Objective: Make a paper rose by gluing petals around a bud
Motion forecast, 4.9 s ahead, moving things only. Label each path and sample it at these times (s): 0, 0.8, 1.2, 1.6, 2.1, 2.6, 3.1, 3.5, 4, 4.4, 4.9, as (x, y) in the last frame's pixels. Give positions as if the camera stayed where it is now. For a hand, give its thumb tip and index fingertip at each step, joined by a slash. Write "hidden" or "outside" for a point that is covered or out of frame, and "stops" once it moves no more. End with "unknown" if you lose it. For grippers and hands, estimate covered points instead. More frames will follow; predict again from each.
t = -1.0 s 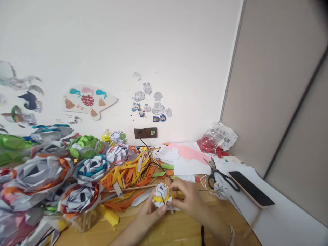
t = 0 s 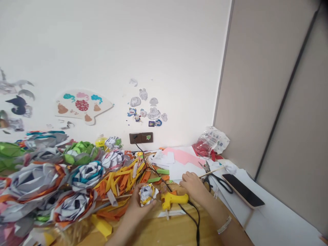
small white and yellow paper rose: (148, 195) (141, 191) (138, 188) (140, 195) (141, 196) (140, 196) (138, 195) (138, 196) (137, 195) (151, 201) (159, 209)
yellow hot glue gun: (173, 198) (172, 182) (169, 191) (164, 203) (162, 201) (162, 202) (161, 202) (162, 202) (164, 200) (173, 187) (176, 192)
wooden stick with small white paper flower: (213, 172) (183, 170) stops
left hand: (154, 198)/(147, 186) (148, 193)/(139, 180) (144, 190)/(136, 179) (146, 195)/(135, 184) (146, 199)/(137, 186) (144, 198)/(136, 186) (142, 196)/(134, 185) (143, 197)/(134, 186) (144, 194)/(131, 185) (156, 206)/(148, 189) (164, 220)/(162, 195)
right hand: (184, 185)/(182, 187) (180, 188)/(175, 186) unknown

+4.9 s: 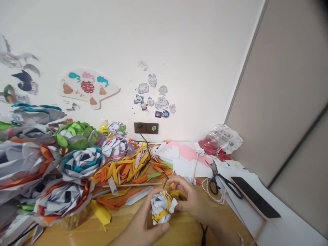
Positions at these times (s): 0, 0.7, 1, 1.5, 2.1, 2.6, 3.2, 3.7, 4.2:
small white and yellow paper rose: (162, 207) (162, 209) (162, 208) (160, 210) (158, 212) (159, 214) (161, 216) (161, 218) (160, 219)
left hand: (168, 221)/(166, 192) (167, 222)/(170, 194) (164, 219)/(169, 193) (164, 222)/(168, 196) (164, 222)/(163, 199) (165, 223)/(165, 200) (165, 228)/(167, 198) (166, 232)/(165, 199) (164, 233)/(165, 199)
right hand: (172, 209)/(168, 184) (170, 213)/(162, 194) (173, 215)/(162, 192) (168, 216)/(162, 195) (167, 223)/(161, 199) (169, 225)/(162, 200) (169, 229)/(161, 200) (171, 231)/(163, 202) (168, 234)/(162, 202)

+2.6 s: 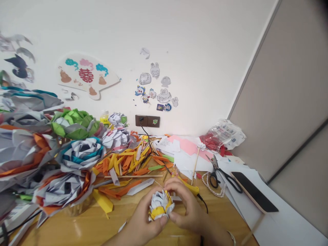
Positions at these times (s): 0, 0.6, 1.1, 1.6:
left hand: (167, 214)/(166, 192) (167, 219)/(169, 190) (167, 222)/(166, 191) (165, 224)/(166, 191)
right hand: (170, 216)/(164, 192) (170, 220)/(163, 192) (172, 221)/(164, 194) (169, 224)/(163, 194)

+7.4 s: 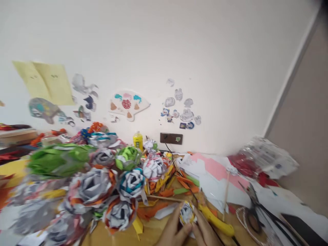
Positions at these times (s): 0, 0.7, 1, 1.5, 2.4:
right hand: (192, 225)/(190, 210) (193, 228)/(189, 208) (194, 224)/(188, 206) (194, 222)/(188, 212) (195, 224)/(192, 217)

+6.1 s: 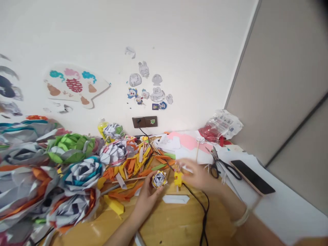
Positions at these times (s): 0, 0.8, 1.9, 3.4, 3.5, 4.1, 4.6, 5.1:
small white and yellow paper rose: (159, 180) (162, 186) (163, 189) (163, 190) (163, 190) (163, 189) (164, 192) (153, 179)
yellow hot glue gun: hidden (187, 179) (187, 179) (187, 179) (187, 179) (187, 179) (187, 179) (178, 178)
left hand: (162, 184)/(157, 172) (165, 193)/(163, 178) (165, 194)/(162, 179) (164, 198)/(163, 181) (164, 197)/(163, 181) (166, 197)/(162, 180) (168, 199)/(166, 183) (147, 173)/(154, 174)

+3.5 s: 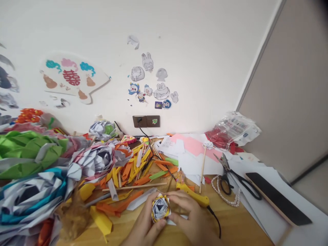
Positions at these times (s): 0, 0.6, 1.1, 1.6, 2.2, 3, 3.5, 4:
small white and yellow paper rose: (160, 208) (160, 208) (162, 213) (149, 191) (146, 187) (149, 184) (149, 187) (150, 187)
yellow hot glue gun: (192, 193) (192, 193) (192, 193) (180, 190) (184, 184) (182, 210) (180, 209) (181, 206)
left hand: (162, 217)/(162, 194) (164, 219)/(160, 194) (167, 224)/(165, 199) (143, 184)/(152, 185) (141, 182)/(149, 179) (144, 185)/(144, 175) (143, 183)/(145, 178) (143, 183)/(146, 178)
right hand: (169, 212)/(163, 199) (168, 215)/(166, 196) (168, 221)/(167, 203) (183, 193)/(177, 184) (192, 192)/(186, 180) (178, 222)/(177, 206) (176, 220)/(178, 209) (177, 213)/(177, 204)

